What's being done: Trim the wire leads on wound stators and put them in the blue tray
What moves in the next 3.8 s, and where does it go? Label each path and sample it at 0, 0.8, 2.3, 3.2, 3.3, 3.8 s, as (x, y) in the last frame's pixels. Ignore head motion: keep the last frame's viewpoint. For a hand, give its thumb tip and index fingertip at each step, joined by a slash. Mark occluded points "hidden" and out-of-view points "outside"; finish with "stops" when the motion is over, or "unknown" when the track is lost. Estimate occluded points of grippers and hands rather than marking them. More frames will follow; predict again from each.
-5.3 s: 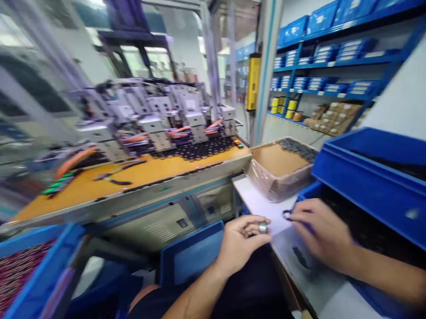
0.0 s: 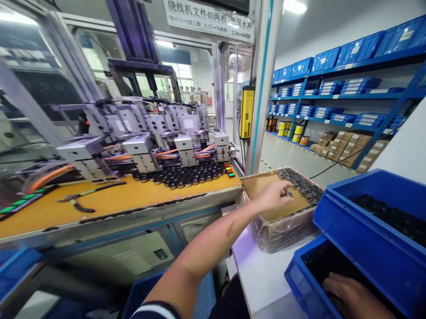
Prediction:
silver metal stator core: (288, 191) outside outside outside stops
left hand: (293, 201)/(292, 190) outside outside outside outside outside
right hand: (329, 290)/(330, 302) outside outside outside outside outside

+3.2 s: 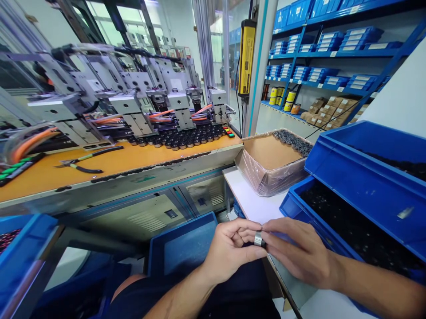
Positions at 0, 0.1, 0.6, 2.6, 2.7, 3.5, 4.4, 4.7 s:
silver metal stator core: (258, 239) (258, 239) (257, 239) (233, 232) (231, 232) (238, 225) (266, 238) (267, 238)
black plastic end cap: hidden hidden hidden hidden hidden (304, 190) (273, 240) hidden
left hand: (268, 259)/(262, 230) (268, 259)/(262, 230) (267, 259)/(262, 231) (247, 267)/(243, 225) (247, 264)/(242, 224) (249, 241)/(245, 216) (278, 258)/(273, 228) (269, 267)/(276, 235)

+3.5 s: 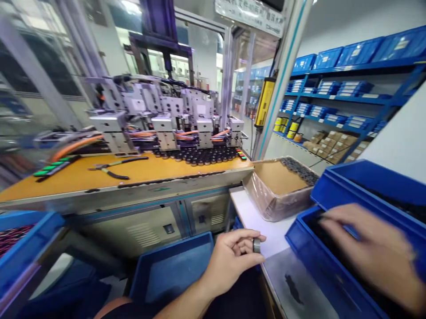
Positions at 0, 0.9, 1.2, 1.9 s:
silver metal stator core: (256, 245) (284, 262) stops
black plastic end cap: (319, 219) (290, 265) hidden hidden
left hand: (268, 263)/(263, 238) (296, 284)/(290, 253) (288, 292)/(290, 261) (293, 286)/(288, 251)
right hand: (318, 235)/(316, 236) (302, 273)/(294, 263) unknown

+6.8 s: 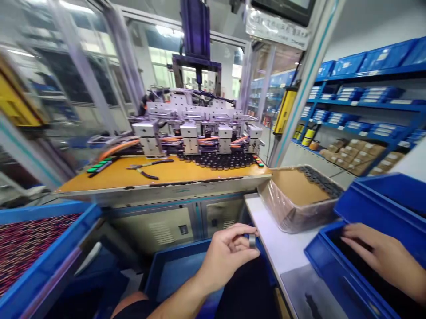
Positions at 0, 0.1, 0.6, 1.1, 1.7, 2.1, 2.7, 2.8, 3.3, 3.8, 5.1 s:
silver metal stator core: (252, 240) (260, 247) (290, 255) (296, 256) (304, 264) (305, 266) (305, 266) (305, 267) (304, 269) (304, 270) (272, 261)
black plastic end cap: hidden hidden (310, 258) (312, 262) (312, 265) (314, 267) (311, 268) (311, 269) (313, 271) (313, 272) hidden
left hand: (262, 256)/(258, 233) (267, 262)/(264, 237) (301, 274)/(296, 249) (308, 275)/(304, 251) (316, 282)/(310, 257) (318, 287)/(312, 258) (316, 289)/(314, 259) (315, 290)/(314, 259) (315, 291)/(313, 260) (318, 292)/(312, 262) (279, 288)/(276, 260)

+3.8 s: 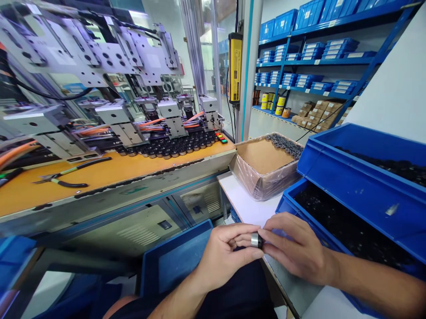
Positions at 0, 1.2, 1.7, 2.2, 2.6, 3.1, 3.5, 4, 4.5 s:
silver metal stator core: (254, 240) (221, 242) (211, 245) (217, 236) (221, 252) (217, 255) (206, 271) outside outside
black plastic end cap: hidden hidden hidden (268, 211) (225, 253) (223, 255) (213, 271) outside outside
left hand: (266, 257)/(262, 230) (219, 273)/(229, 237) (212, 282)/(227, 234) (229, 251)/(224, 226) (237, 274)/(226, 242) (233, 277)/(220, 243) (226, 296)/(208, 261) unknown

